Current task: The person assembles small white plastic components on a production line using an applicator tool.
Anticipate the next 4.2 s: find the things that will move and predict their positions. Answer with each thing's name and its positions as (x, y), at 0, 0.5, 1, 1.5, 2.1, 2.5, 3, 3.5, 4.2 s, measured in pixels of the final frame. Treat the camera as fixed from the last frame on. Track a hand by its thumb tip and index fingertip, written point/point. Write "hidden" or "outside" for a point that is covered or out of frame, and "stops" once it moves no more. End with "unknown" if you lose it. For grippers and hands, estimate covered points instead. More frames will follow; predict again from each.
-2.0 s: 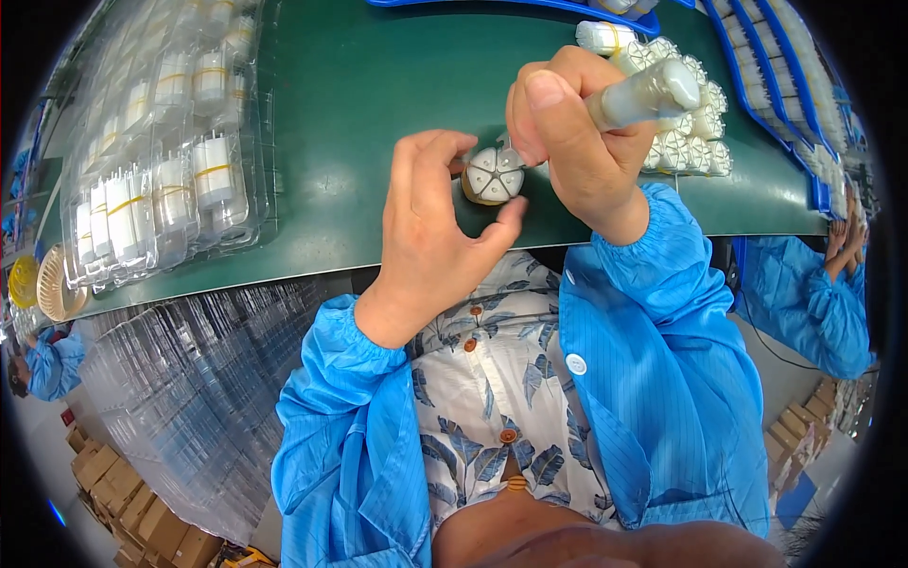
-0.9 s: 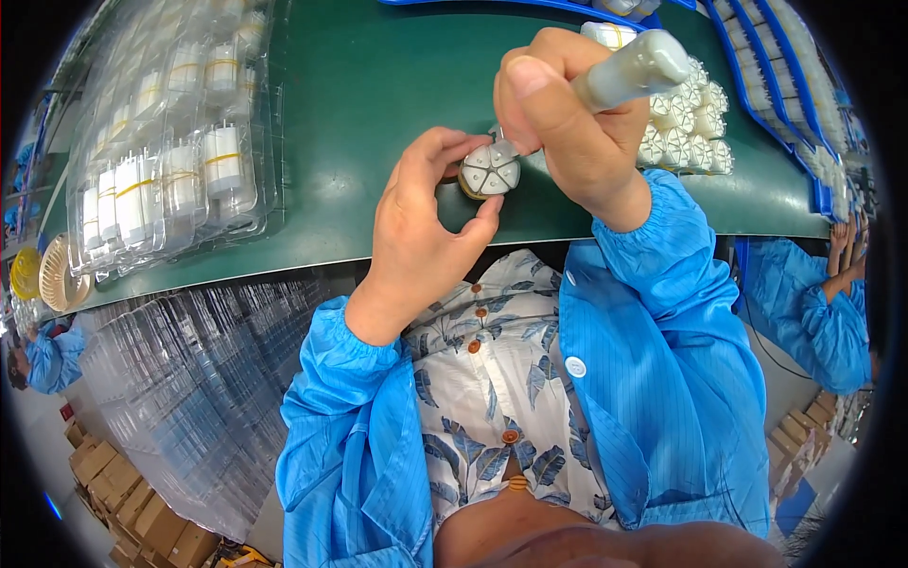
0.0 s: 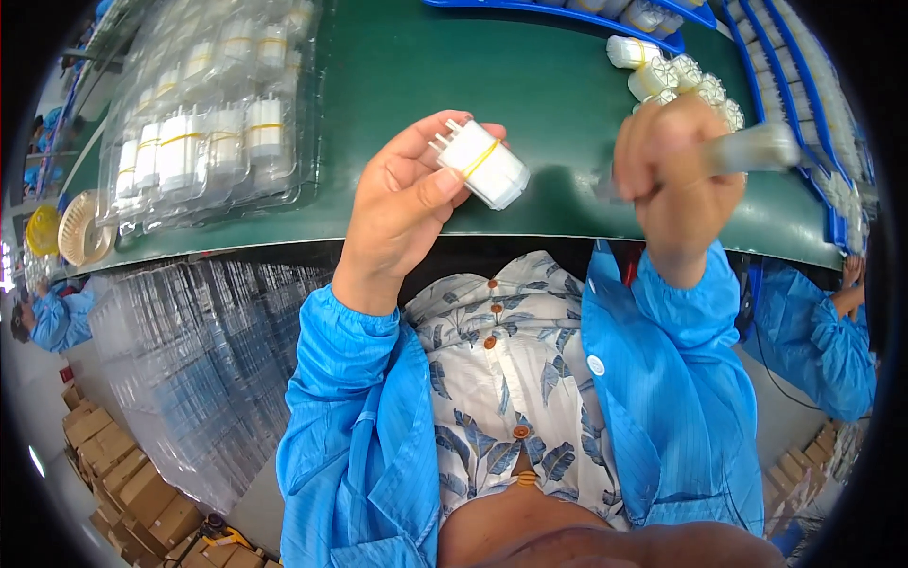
syringe-like applicator tool: (717, 156) (577, 197) (600, 232) (650, 280) (743, 215) (718, 180) (739, 154) (705, 145) (704, 146)
rubber-banded bundle of white plastic parts: (482, 163) (462, 200) (98, 181) hidden hidden hidden hidden hidden hidden
rubber-banded bundle of white plastic parts: hidden (650, 149) (650, 149) (650, 149) (566, 185) (572, 184) (565, 175) (566, 171) (556, 168)
left hand: (464, 174)/(471, 110) (438, 232)/(449, 117) (99, 168)/(86, 170) (563, 148)/(556, 86) (570, 211)/(574, 157) (570, 212)/(575, 155) (568, 202)/(569, 143) (569, 198)/(563, 129) (561, 202)/(549, 122)
right hand: (652, 128)/(645, 147) (503, 236)/(523, 191) (530, 226)/(538, 213) (596, 254)/(616, 257) (685, 162)/(691, 196) (627, 125)/(643, 155) (661, 98)/(669, 152) (634, 102)/(645, 145) (630, 105)/(635, 139)

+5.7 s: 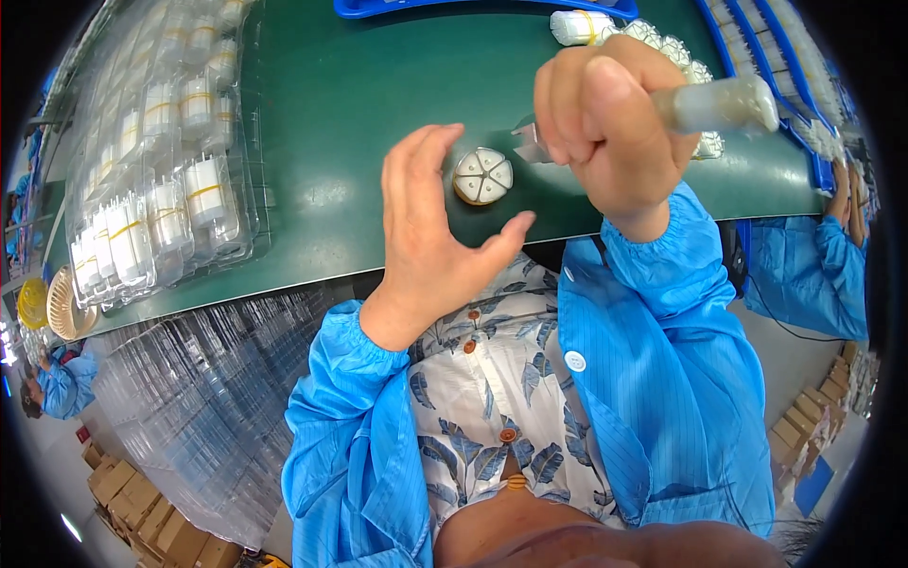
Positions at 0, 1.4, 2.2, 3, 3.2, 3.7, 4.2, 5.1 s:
syringe-like applicator tool: (681, 109) (632, 87) (557, 210) (620, 244) (717, 249) (694, 187) (730, 187) (727, 148)
rubber-banded bundle of white plastic parts: (482, 177) (466, 182) (434, 245) hidden hidden hidden hidden hidden
rubber-banded bundle of white plastic parts: (615, 86) (615, 86) (615, 86) (615, 86) (615, 86) (624, 92) (554, 169) (546, 170)
left hand: (498, 201)/(456, 121) (475, 203)/(445, 147) (405, 279)/(401, 141) (39, 281)/(43, 246) (578, 147)/(593, 102) (624, 114)/(633, 71) (559, 195)/(564, 136) (552, 197)/(541, 131)
right hand: (567, 77)/(582, 134) (529, 76)/(548, 126) (491, 248)/(500, 201) (557, 230)/(564, 215) (665, 212)/(667, 205) (660, 169)/(653, 171) (676, 156)/(667, 175) (657, 97)/(655, 146)

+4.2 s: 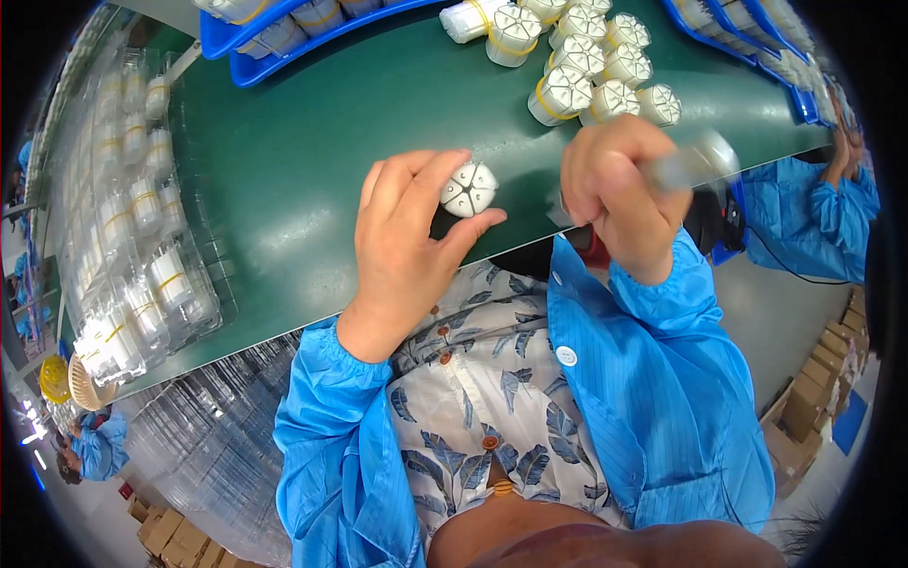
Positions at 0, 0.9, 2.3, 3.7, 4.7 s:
syringe-like applicator tool: (667, 172) (630, 136) (532, 114) (574, 136) (467, 100)
rubber-banded bundle of white plastic parts: (467, 190) (454, 196) (426, 204) (385, 227) (375, 232)
left hand: (482, 213)/(464, 155) (475, 218)/(435, 159) (451, 212)/(419, 170) (442, 222)/(397, 176) (422, 229)/(372, 179)
right hand: (584, 152)/(583, 174) (512, 100)/(536, 157) (421, 109)/(472, 159) (407, 114)/(466, 172) (370, 116)/(423, 164)

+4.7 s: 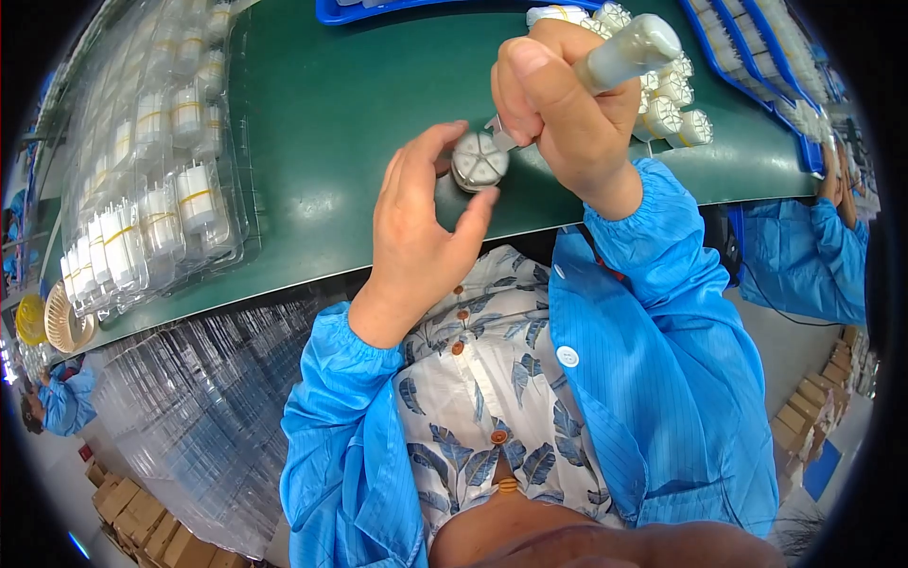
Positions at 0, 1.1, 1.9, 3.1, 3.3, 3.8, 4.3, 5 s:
syringe-like applicator tool: (603, 65) (604, 199) (609, 226) (666, 120) (645, 116) (671, 107) (686, 106) (666, 89)
rubber-banded bundle of white plastic parts: (480, 160) (428, 210) (67, 186) (67, 203) stops
rubber-banded bundle of white plastic parts: hidden (633, 117) (633, 117) (523, 165) (521, 166) (509, 162) (506, 164) (498, 161)
left hand: (487, 189)/(459, 126) (384, 251)/(344, 119) (69, 178)/(60, 187) (533, 194)/(511, 139) (536, 196)/(510, 139) (517, 188)/(500, 130) (519, 198)/(502, 135) (515, 190)/(491, 132)
right hand: (524, 51)/(544, 108) (522, 205)/(525, 188) (546, 220)/(545, 215) (606, 87)/(601, 123) (579, 80)/(579, 120) (583, 69)/(601, 122) (597, 65)/(603, 121) (582, 64)/(591, 113)

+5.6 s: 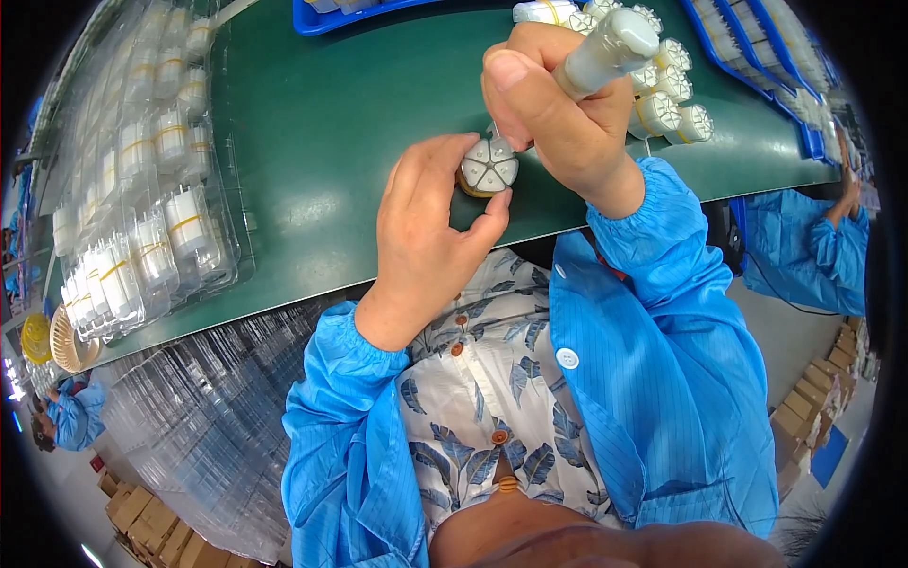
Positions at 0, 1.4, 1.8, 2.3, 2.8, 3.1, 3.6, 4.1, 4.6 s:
syringe-like applicator tool: (582, 71) (563, 74) (725, 103) (579, 205) (603, 224) (591, 212) (602, 205) (652, 169) (666, 117)
rubber-banded bundle of white plastic parts: (488, 168) (472, 175) (456, 174) (456, 197) (145, 180) (91, 177) (106, 150) stops
rubber-banded bundle of white plastic parts: (543, 14) (543, 14) (543, 14) (543, 14) (543, 14) (543, 14) (556, 15) (458, 103) (487, 166)
left hand: (488, 192)/(473, 140) (485, 202)/(449, 144) (442, 196)/(433, 139) (422, 227)/(445, 127) (135, 196)/(86, 163) (76, 149)/(48, 159) (523, 43)/outside (457, 131)/(444, 69) (494, 193)/(485, 131)
right hand: (498, 66)/(531, 114) (476, 73)/(516, 120) (648, 73)/(636, 118) (500, 245)/(506, 194) (528, 234)/(535, 189) (526, 219)/(525, 185) (549, 209)/(555, 200) (586, 156)/(586, 156) (562, 80)/(577, 127)

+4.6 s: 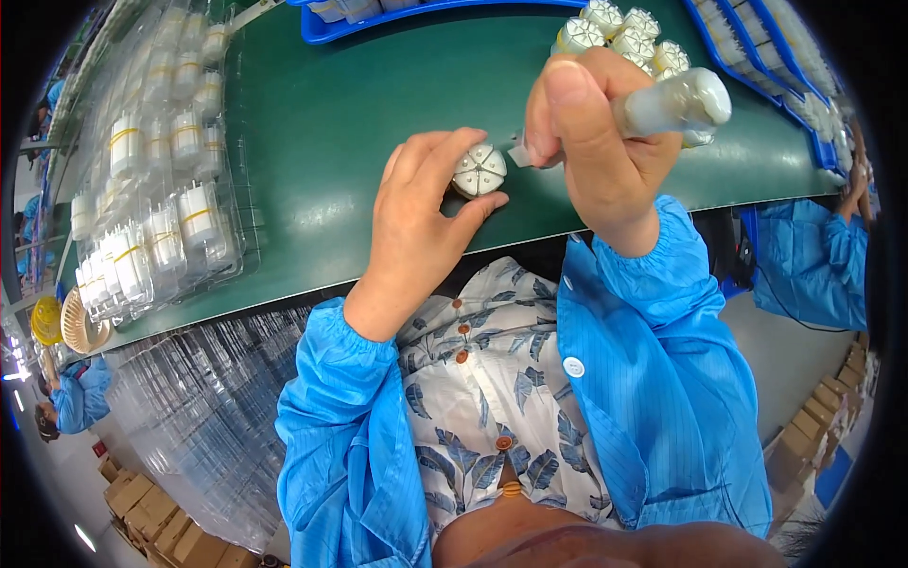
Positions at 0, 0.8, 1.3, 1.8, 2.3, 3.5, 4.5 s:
syringe-like applicator tool: (641, 112) (598, 101) (581, 88) (594, 75) (599, 82) (552, 66) (509, 65)
rubber-banded bundle of white plastic parts: (478, 169) (488, 171) (480, 166) (469, 170) (468, 168) (449, 175) (448, 174)
left hand: (489, 197)/(477, 136) (501, 196)/(479, 139) (494, 192)/(464, 143) (481, 191)/(448, 132) (481, 194)/(464, 136) (464, 201)/(426, 141) (457, 199)/(433, 144)
right hand: (533, 81)/(554, 126) (514, 77)/(535, 124) (484, 65)/(525, 118) (507, 50)/(529, 107) (493, 67)/(536, 120) (482, 68)/(491, 113) (432, 67)/(464, 114)

